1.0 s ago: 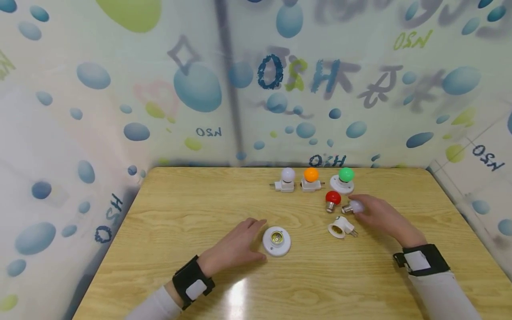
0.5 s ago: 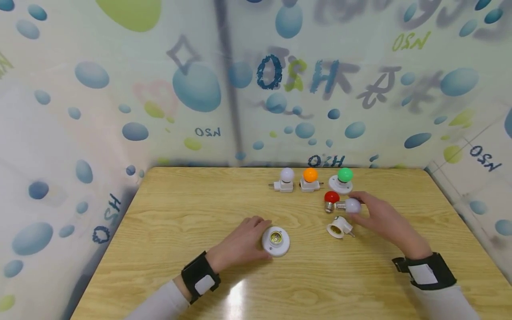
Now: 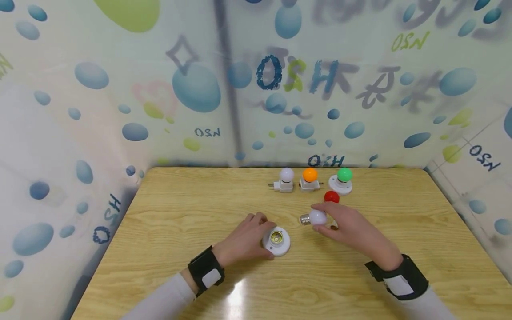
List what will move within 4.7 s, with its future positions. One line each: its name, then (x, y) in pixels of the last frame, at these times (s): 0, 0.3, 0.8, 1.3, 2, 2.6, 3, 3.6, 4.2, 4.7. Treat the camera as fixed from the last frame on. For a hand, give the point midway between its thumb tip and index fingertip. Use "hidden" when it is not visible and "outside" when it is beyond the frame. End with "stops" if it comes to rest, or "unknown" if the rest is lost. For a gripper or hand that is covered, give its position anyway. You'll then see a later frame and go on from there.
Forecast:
white light bulb: (316, 218) (297, 226) (287, 231) (284, 232) stops
right hand: (310, 220) (290, 227) (281, 234) (277, 233) stops

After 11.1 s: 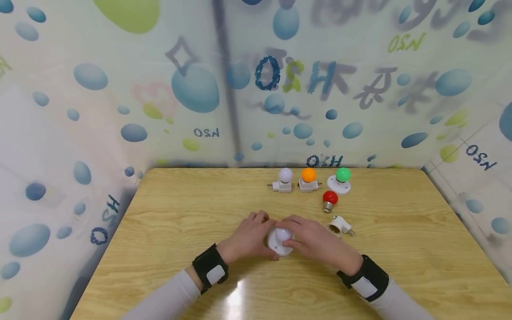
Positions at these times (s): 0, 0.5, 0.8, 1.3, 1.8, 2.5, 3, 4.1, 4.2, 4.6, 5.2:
white light bulb: (283, 234) (289, 225) (289, 224) (290, 219) (322, 199) (368, 172) (373, 173) (373, 177) stops
round white lamp socket base: (280, 243) (279, 234) (279, 232) (281, 229) (310, 207) (356, 183) (365, 183) stops
left hand: (274, 241) (278, 235) (277, 233) (279, 230) (264, 211) (238, 207) stops
right hand: (276, 235) (284, 227) (283, 226) (284, 220) (316, 199) (362, 170) (368, 171) (356, 193) (351, 200) (343, 220) (340, 225)

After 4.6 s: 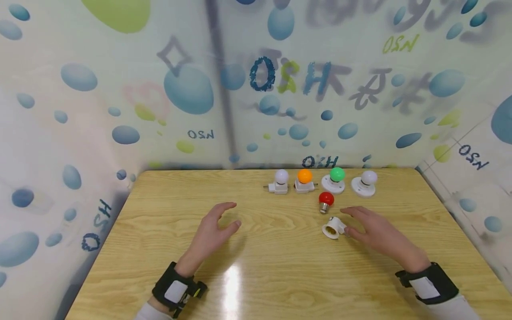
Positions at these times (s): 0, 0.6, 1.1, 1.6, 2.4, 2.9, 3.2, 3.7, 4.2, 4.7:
white plug-in bulb socket: (334, 228) (334, 228) (327, 226) (301, 231) (280, 238) (276, 240) stops
red light bulb: (326, 200) (326, 200) (326, 200) (326, 200) (326, 200) (326, 200) (326, 200) (326, 200) (324, 199) (306, 212)
left hand: (234, 214) (232, 214) (236, 214) (267, 229) (278, 240) (273, 242) stops
right hand: (339, 221) (337, 226) (330, 222) (303, 227) (281, 236) (294, 225) (314, 210) (323, 195) (318, 198) (298, 210)

